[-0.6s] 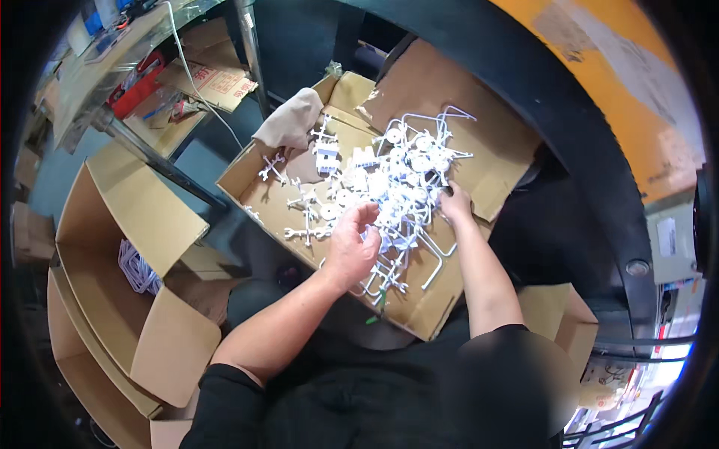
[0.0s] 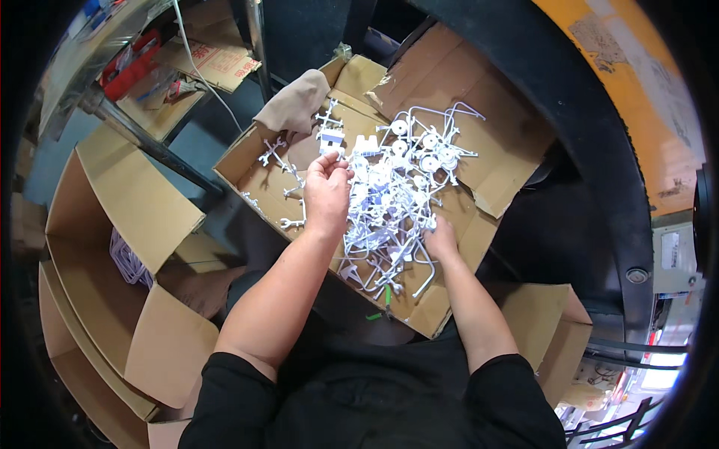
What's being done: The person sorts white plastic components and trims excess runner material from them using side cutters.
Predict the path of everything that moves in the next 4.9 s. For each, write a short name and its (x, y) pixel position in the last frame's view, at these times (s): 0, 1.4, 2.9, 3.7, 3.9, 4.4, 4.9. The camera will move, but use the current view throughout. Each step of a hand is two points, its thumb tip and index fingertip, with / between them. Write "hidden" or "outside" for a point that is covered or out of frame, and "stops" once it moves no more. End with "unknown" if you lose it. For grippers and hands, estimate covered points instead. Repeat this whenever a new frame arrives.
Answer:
white ribbed plastic block: (431, 223) (369, 194) (394, 211) (412, 228) (394, 220) (388, 210) (399, 216)
white ribbed plastic block: (366, 146) (366, 146) (364, 148) (365, 192) (356, 167) (331, 156) (346, 170)
white ribbed plastic block: (331, 136) (331, 136) (331, 136) (331, 136) (331, 136) (329, 149) (344, 167)
white ribbed plastic block: (331, 150) (331, 150) (331, 150) (331, 150) (331, 150) (329, 159) (345, 174)
tangled pile of white plastic runners: (393, 196) (389, 202) (389, 202) (386, 219) (386, 211) stops
left hand: (343, 169)/(337, 155) (368, 168)/(375, 170) (393, 195)/(411, 177) (415, 222)/(431, 203) (388, 208)/(415, 189) (383, 202)/(412, 178) (394, 206)/(421, 183)
right hand: (425, 229)/(431, 219) (399, 226)/(410, 201) (360, 170)/(368, 135) (395, 192)/(388, 185) (365, 162)/(362, 150) (332, 163)/(328, 141) (348, 183)/(345, 155)

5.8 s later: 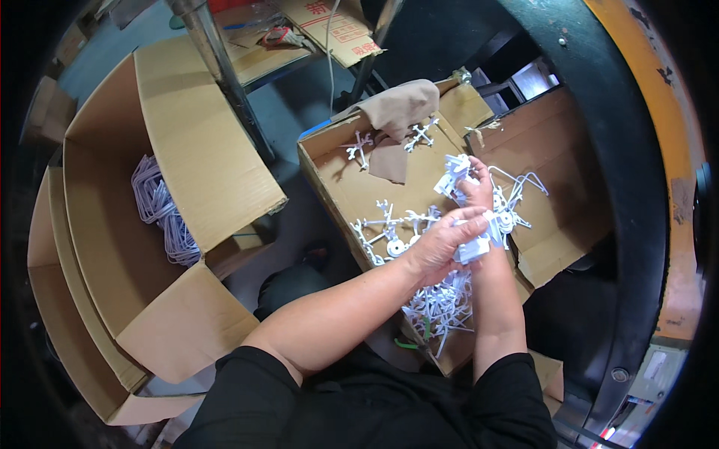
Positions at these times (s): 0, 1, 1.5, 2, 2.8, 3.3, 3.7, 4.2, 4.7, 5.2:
white ribbed plastic block: (476, 239) (476, 265) (474, 294) (449, 374) outside hidden hidden hidden hidden hidden
white ribbed plastic block: (454, 180) (492, 267) (491, 293) (458, 370) outside hidden hidden hidden hidden hidden
white ribbed plastic block: (457, 167) (488, 272) (482, 306) (471, 387) outside hidden hidden hidden hidden hidden
white ribbed plastic block: (449, 189) (491, 276) (487, 308) (456, 378) outside hidden hidden hidden hidden hidden
tangled pile of white plastic runners: (438, 253) (438, 253) (438, 253) (438, 253) (438, 253) (438, 253) (451, 252) (446, 256) (460, 253) (470, 243)
left hand: (482, 219)/(489, 212) (485, 250)/(489, 245) (483, 293)/(475, 266) (461, 356)/(461, 350) (491, 439)/(490, 424) (449, 221)/(450, 221) (458, 210)/(461, 212) (459, 215)/(462, 221) (468, 216)/(472, 222) (453, 209)/(452, 210)
right hand: (458, 181)/(467, 160) (487, 279)/(497, 238) (480, 307)/(500, 267) (446, 384)/(481, 359) outside (459, 358)/(466, 346) (441, 317)/(444, 298) (444, 321)/(445, 308) (460, 298)/(466, 285) (463, 281)/(474, 263)

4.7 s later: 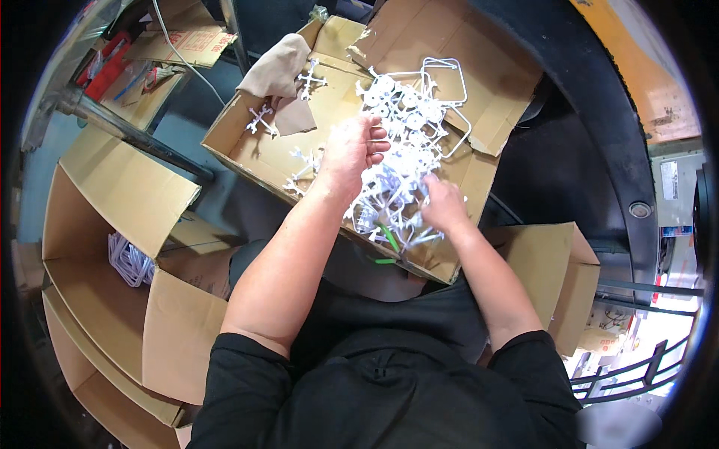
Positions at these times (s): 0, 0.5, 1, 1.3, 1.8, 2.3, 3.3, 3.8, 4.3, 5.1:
tangled pile of white plastic runners: (397, 159) (397, 145) stops
bunch of white U-shaped plastic rods: hidden (427, 183) (464, 173) (452, 177) (409, 176) (408, 183) (459, 178) (422, 187) (406, 169) (399, 220)
white U-shaped plastic rod: hidden hidden hidden hidden (450, 154) (451, 206) (459, 172) (444, 179) (457, 204) (409, 208)
left hand: (365, 117)/(378, 122) (351, 120)/(356, 122) (403, 152)/(404, 185) (418, 158)/(422, 186) (383, 128)/(390, 132) (389, 131)/(392, 121) (412, 169)/(427, 191) (405, 150)/(409, 169) (423, 183)/(429, 183) (437, 210)/(429, 215)
right hand: (426, 202)/(426, 187) (415, 184)/(420, 163) (488, 155)/(501, 128) (465, 168)/(485, 136) (450, 160)/(438, 147) (447, 162)/(440, 159) (473, 153)/(471, 145) (452, 159)/(441, 151) (446, 171)/(436, 164) (430, 188)/(401, 179)

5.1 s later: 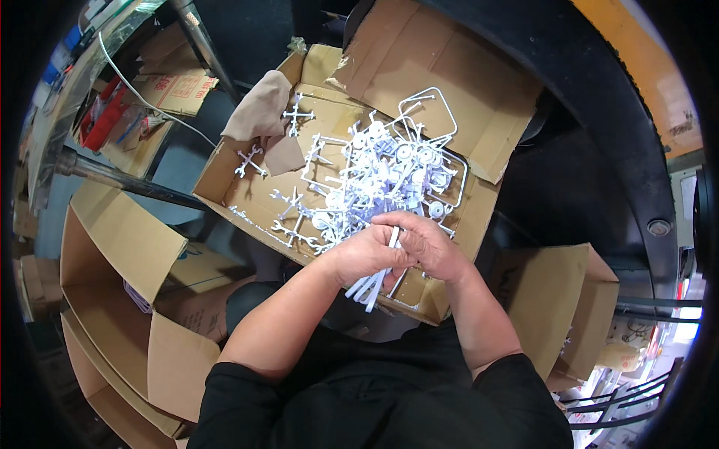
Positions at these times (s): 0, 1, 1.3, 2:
bunch of white U-shaped plastic rods: (376, 269) (340, 240) (342, 220) (322, 235)
white U-shaped plastic rod: (388, 256) (338, 240) (340, 223) (320, 237)
left hand: (418, 257)/(412, 262) (346, 186)/(370, 172) (341, 168)/(359, 159) (284, 180)/(320, 180)
right hand: (405, 238)/(381, 224) (405, 178)/(409, 165) (442, 165)/(442, 149) (389, 310)/(380, 310)

